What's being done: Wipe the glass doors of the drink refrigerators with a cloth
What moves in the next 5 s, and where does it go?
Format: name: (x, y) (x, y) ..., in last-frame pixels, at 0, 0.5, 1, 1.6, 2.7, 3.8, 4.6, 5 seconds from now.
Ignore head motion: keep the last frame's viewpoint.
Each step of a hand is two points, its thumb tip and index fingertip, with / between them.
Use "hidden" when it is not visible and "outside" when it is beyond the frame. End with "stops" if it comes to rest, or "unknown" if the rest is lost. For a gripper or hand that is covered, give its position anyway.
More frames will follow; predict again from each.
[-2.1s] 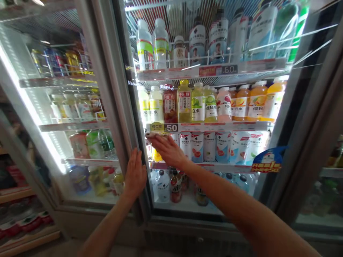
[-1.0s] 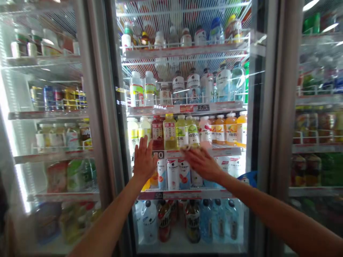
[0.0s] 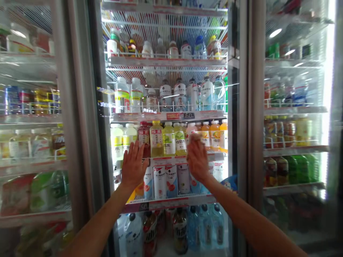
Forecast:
small beige cleaning cloth: (195, 138) (180, 137) (183, 132) (146, 120) (170, 130) (137, 115) (105, 130) (126, 118)
left hand: (147, 158)/(144, 144) (147, 158)/(144, 144) (182, 151)/(180, 136) (156, 139)/(152, 125) (163, 145)/(166, 131) (151, 133)/(145, 119) (134, 137)/(122, 123) (150, 135)/(143, 120)
right hand: (196, 154)/(195, 143) (187, 150)/(183, 139) (187, 147)/(187, 131) (208, 138)/(210, 124) stops

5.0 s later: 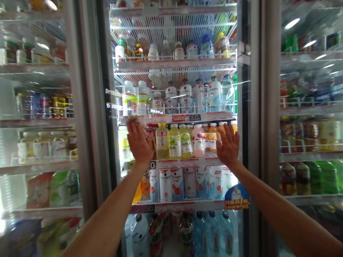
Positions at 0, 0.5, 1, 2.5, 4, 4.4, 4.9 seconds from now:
small beige cleaning cloth: (132, 122) (185, 117) (233, 162) (127, 128) (188, 127) (180, 126) (171, 121)
left hand: (156, 138)/(149, 123) (184, 138)/(188, 124) (220, 169)/(233, 162) (148, 152)/(149, 137) (150, 164)/(143, 149) (148, 164)/(142, 150) (137, 139)/(127, 126)
right hand: (217, 141)/(219, 128) (228, 144)/(233, 130) (252, 153)/(257, 137) (213, 157)/(213, 144) (192, 144)/(189, 132) (185, 143)/(181, 130) (180, 132)/(173, 119)

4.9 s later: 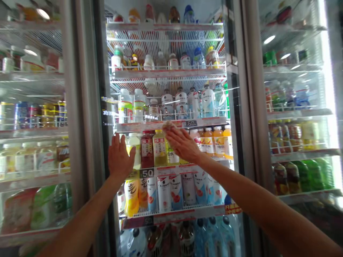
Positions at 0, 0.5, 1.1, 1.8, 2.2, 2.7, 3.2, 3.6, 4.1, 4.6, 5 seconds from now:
small beige cleaning cloth: (169, 128) (143, 108) (166, 136) (193, 199) (209, 216) (185, 216) (164, 183) (130, 197) (145, 220) (184, 226) (220, 198)
left hand: (135, 147)/(124, 134) (119, 154)/(111, 142) (125, 190)/(119, 175) (166, 207)/(166, 190) (165, 217)/(164, 200) (153, 219)/(149, 201) (135, 225)/(128, 207) (112, 247)/(109, 226) (123, 247)/(121, 227) (142, 230)/(140, 212) (147, 213)/(141, 197)
right hand: (178, 138)/(171, 126) (147, 126)/(139, 113) (167, 164)/(158, 153) (205, 200)/(191, 196) (220, 216)/(206, 213) (193, 219)/(182, 215) (171, 215)/(160, 206) (140, 230)/(127, 221) (154, 233)/(142, 227) (195, 229)/(184, 224) (219, 208)/(215, 198)

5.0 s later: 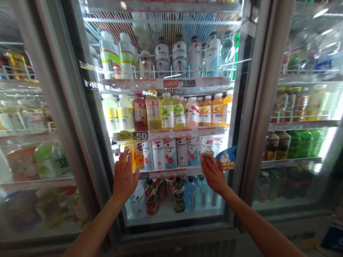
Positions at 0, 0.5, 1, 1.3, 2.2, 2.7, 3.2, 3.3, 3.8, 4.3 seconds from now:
small beige cleaning cloth: (207, 156) (199, 140) (245, 119) (197, 127) (200, 114) (182, 110) (133, 129) (134, 127) (97, 123) (114, 111)
left hand: (138, 165)/(130, 151) (149, 157)/(140, 144) (140, 158)/(130, 144) (139, 157)/(128, 144) (141, 151)/(133, 138) (132, 156)/(124, 142) (136, 157)/(129, 142) (146, 152)/(140, 137) (131, 133)/(115, 122) (141, 128)/(133, 113)
right hand: (206, 164)/(203, 155) (202, 151)/(202, 141) (219, 135)/(227, 124) (200, 140)/(199, 128) (189, 136)/(189, 123) (171, 134)/(167, 121) (134, 148)/(130, 130) (139, 149)/(137, 128) (200, 125)/(204, 110) (200, 127)/(203, 112)

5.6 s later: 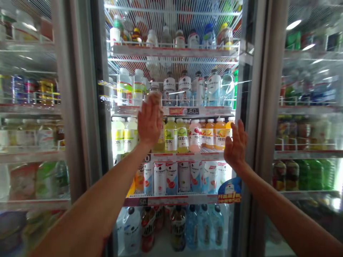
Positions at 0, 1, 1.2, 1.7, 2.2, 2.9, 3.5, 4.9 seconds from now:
small beige cleaning cloth: (154, 99) (201, 101) (219, 173) (193, 175) (156, 147) (165, 168) (162, 150) (204, 145)
left hand: (166, 122)/(166, 108) (199, 130)/(207, 117) (202, 173)/(214, 169) (178, 179)/(190, 174) (150, 164)/(155, 155) (153, 179)/(159, 172) (152, 160)/(157, 150) (147, 177)/(137, 164)
right hand: (226, 138)/(231, 122) (251, 141)/(255, 125) (233, 149)/(235, 133) (213, 159)/(212, 145) (187, 162)/(183, 149) (186, 168)/(180, 157) (192, 166)/(190, 154) (190, 163)/(189, 152)

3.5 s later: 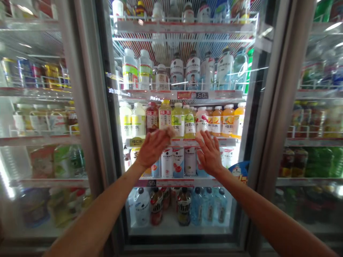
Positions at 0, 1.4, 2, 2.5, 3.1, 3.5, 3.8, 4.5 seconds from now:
small beige cleaning cloth: (170, 133) (213, 129) (173, 146) (169, 148) (180, 155) (163, 164) (150, 156) (160, 163)
left hand: (161, 143)/(166, 133) (155, 159)/(146, 145) (151, 167)/(144, 152) (142, 168)/(136, 154) (142, 173)/(136, 159) (137, 179)/(133, 164) (131, 188)/(128, 172) (128, 201)/(123, 185)
right hand: (200, 149)/(199, 136) (198, 147)/(197, 136) (177, 162)/(172, 152) (171, 165)/(166, 155) (184, 171)/(179, 161) (167, 176)/(158, 169) (157, 173)/(148, 165) (164, 183)/(155, 175)

